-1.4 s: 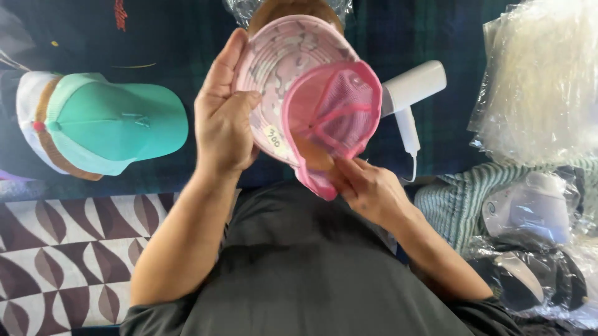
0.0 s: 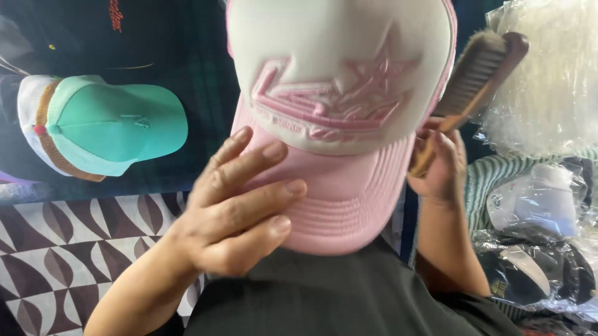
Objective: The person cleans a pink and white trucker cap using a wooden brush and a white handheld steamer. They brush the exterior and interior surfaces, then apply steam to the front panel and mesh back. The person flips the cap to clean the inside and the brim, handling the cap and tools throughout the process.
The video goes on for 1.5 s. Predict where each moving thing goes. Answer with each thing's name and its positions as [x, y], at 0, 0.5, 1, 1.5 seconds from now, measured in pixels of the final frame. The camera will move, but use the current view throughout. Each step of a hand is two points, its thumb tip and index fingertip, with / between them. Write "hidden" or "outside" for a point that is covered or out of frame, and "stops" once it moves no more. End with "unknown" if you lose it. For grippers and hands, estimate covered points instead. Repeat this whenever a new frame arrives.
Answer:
pink and white trucker cap: [336, 107] [297, 82] [302, 82] [292, 89]
wooden brush: [470, 98] [384, 89] [412, 73] [383, 110]
left hand: [269, 226]/[278, 224] [248, 166]/[247, 158] [259, 141]/[256, 128] [252, 152]/[252, 132]
right hand: [436, 136]/[424, 127] [365, 119]/[359, 109] [395, 115]/[396, 101] [378, 136]/[383, 139]

